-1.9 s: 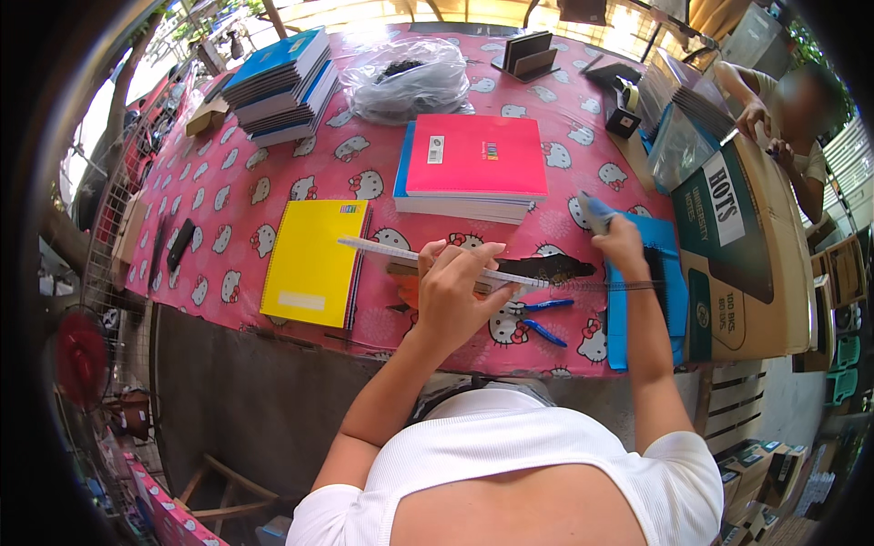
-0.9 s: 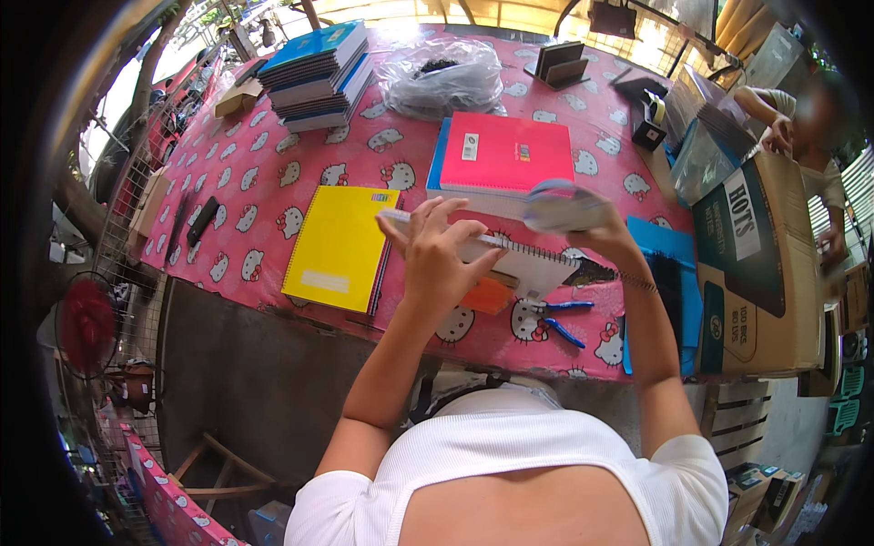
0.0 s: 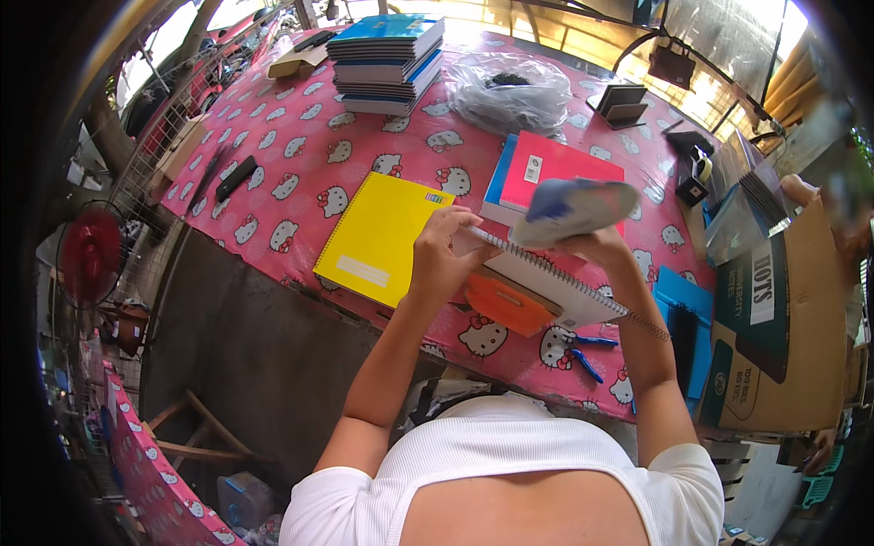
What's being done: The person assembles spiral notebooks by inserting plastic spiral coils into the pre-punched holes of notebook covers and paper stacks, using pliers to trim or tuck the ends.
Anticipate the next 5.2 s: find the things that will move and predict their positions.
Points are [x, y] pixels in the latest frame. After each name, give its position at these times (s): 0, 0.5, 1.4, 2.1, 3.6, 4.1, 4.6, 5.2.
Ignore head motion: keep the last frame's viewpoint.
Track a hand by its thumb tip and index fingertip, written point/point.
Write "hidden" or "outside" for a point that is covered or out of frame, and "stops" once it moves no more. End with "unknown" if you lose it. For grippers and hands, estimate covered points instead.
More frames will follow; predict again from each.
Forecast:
white-covered notebook: [539, 280] [538, 277] [567, 260] [491, 268] [390, 244] [396, 231] stops
blue slide sandal: [575, 212] [517, 216] [645, 274] stops
blue-handled pliers: [582, 351] [582, 351] [575, 352] [534, 381] [597, 354] [599, 353] [609, 350] [624, 346]
black spiral coil: [563, 277] [545, 271] [612, 241] [541, 304] [429, 258] [438, 241] [438, 241] [445, 249]
left hand: [498, 252]/[475, 221] [464, 235]/[459, 211] [475, 203]/[465, 192] [495, 349]/[503, 334] [444, 202]/[447, 190] stops
right hand: [557, 249]/[544, 203] [530, 242]/[519, 202] [558, 368]/[588, 344] [518, 398]/[542, 372] [590, 360]/[612, 351] [590, 365]/[613, 354] unknown

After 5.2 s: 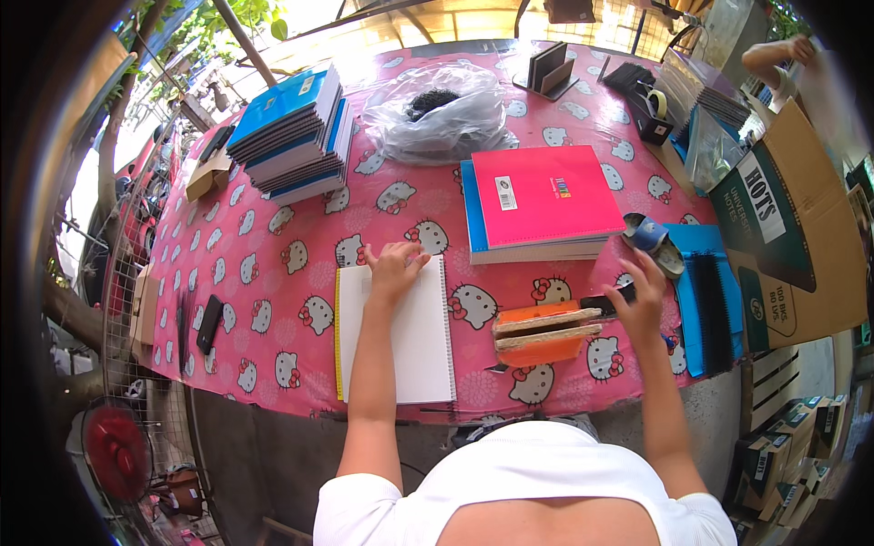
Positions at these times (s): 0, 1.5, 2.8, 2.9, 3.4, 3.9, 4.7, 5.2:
pink-covered notebook: [546, 194] [540, 317] [590, 327] [581, 329] [577, 326] [578, 328] [564, 332] [578, 329]
black spiral coil: hidden hidden hidden [714, 281] [687, 312] [685, 315] [705, 319] [704, 328]
left hand: [430, 260]/[422, 257] [575, 337]/[528, 310] [634, 311]/[628, 291] [626, 314]/[617, 299] [624, 317]/[616, 309] [624, 320]/[617, 309] [614, 327]/[614, 312] [609, 328]/[616, 304]
right hand: [605, 289]/[623, 260] [591, 327]/[584, 318] [684, 279]/[694, 279] [704, 266]/[707, 259] [662, 312]/[666, 298] [656, 320]/[655, 309] [637, 325]/[648, 306] [637, 320]/[646, 309]

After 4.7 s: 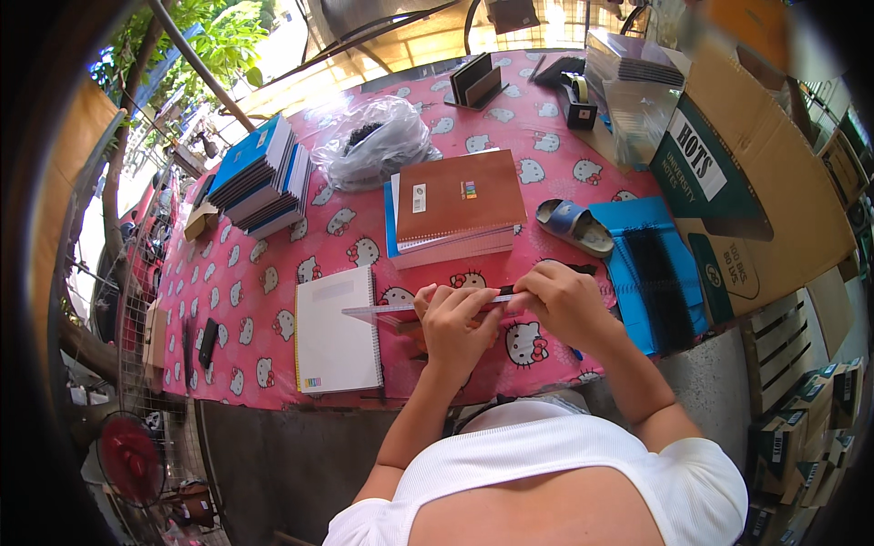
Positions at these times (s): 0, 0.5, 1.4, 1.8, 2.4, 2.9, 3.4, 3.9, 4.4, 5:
pink-covered notebook: [423, 310] [434, 306] [435, 315] [430, 309] [445, 313] [439, 313] [444, 312] [447, 314] [446, 323] [452, 300]
blue slide sandal: [575, 227] [575, 227] [574, 216] [528, 268] [527, 280] [485, 275] [461, 251] [415, 271] [393, 281] [571, 216]
black spiral coil: [601, 288] [603, 297] [600, 318] [579, 307] [578, 309] [540, 307] [515, 300] [493, 302] [451, 321] [454, 288]
left hand: [498, 307]/[493, 292] [493, 308]/[490, 284] [506, 326]/[497, 312] [500, 318]/[482, 306] [473, 313]/[455, 303] [452, 315]/[433, 302] [428, 317]/[405, 302] [401, 316]/[372, 297] [350, 315]/[344, 304] [359, 293]/[350, 287]
right hand: [514, 301]/[524, 282] [514, 296]/[521, 285] [582, 250]/[594, 234] [549, 290]/[540, 257] [534, 300]/[513, 273] [521, 281]/[500, 256] [476, 283]/[445, 256] [440, 290]/[415, 268] [421, 297]/[396, 275] [570, 243]/[587, 234]

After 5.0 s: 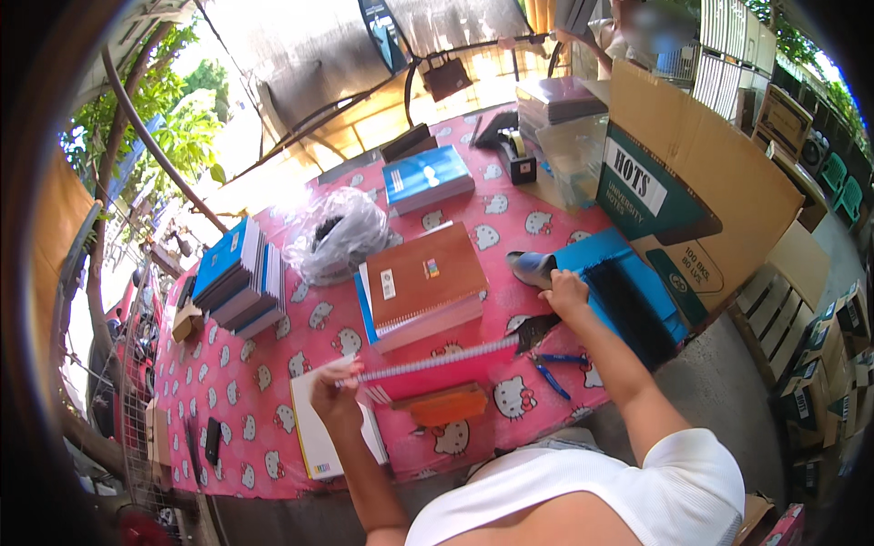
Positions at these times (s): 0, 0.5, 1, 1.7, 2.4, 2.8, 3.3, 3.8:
pink-covered notebook: [437, 371] [405, 395] [409, 399] [335, 418] stops
blue-handled pliers: [552, 369] [540, 379] [484, 433] [541, 380] stops
black spiral coil: [437, 360] [459, 377] [461, 391] [298, 429] stops
left hand: [353, 377]/[343, 373] [480, 435]/[470, 429] [461, 427]/[458, 421] [311, 467]/[314, 475] [298, 471]/[310, 463] [283, 457]/[276, 458] [449, 394]/[423, 375] [454, 399]/[439, 375]
right hand: [541, 294]/[555, 281] [551, 387]/[553, 366] [510, 433]/[502, 430] [431, 343]/[424, 330] [339, 348]/[354, 350] [411, 333]/[400, 314] [403, 318]/[390, 314] [407, 329]/[404, 324]

